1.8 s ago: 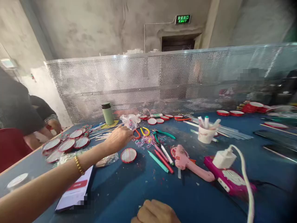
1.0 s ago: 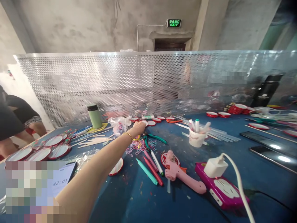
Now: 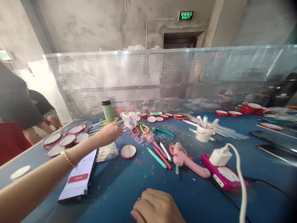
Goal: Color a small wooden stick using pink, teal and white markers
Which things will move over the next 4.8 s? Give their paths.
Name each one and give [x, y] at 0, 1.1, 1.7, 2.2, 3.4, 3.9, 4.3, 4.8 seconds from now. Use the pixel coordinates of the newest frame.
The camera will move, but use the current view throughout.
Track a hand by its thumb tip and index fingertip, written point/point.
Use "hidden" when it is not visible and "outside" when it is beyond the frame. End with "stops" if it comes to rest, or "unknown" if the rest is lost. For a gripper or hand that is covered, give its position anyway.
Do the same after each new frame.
small wooden craft stick: hidden hidden hidden hidden [111, 184] [122, 185] [129, 186] [140, 187]
left hand: [122, 133]/[120, 138] [119, 125]/[117, 124] [119, 127]/[119, 127] unknown
right hand: [137, 204]/[143, 220] [159, 143]/[161, 152] [158, 144]/[160, 153] [160, 142]/[164, 152] [166, 143]/[168, 146] [169, 138]/[169, 143] [161, 142]/[162, 147] [156, 148]/[159, 151]

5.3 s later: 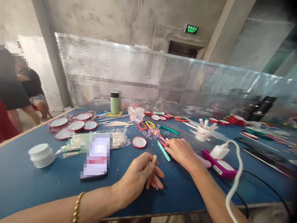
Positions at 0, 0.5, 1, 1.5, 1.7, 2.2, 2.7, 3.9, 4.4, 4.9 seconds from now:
bright pink marker: [165, 147] [168, 141] [178, 144] [175, 169] [176, 176] [177, 174] [180, 175] [181, 177] [180, 177] [183, 177]
left hand: [161, 159]/[158, 167] [161, 156]/[158, 163] [158, 158]/[155, 159] [163, 160]/[159, 167] [163, 163]/[161, 169] [163, 163]/[161, 170] [162, 165]/[162, 172] [162, 166]/[162, 174] [161, 167]/[162, 174] [163, 165]/[161, 174]
right hand: [168, 146]/[169, 149] [169, 137]/[165, 137] [171, 145]/[175, 137] [168, 157]/[163, 153] [166, 161]/[162, 158] [168, 160]/[165, 159] [169, 162]/[166, 162] [170, 163]/[167, 163] stops

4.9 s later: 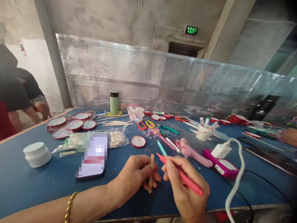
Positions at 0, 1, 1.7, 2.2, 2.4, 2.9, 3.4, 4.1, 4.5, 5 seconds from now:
bright pink marker: [180, 174] [177, 173] [180, 181] stops

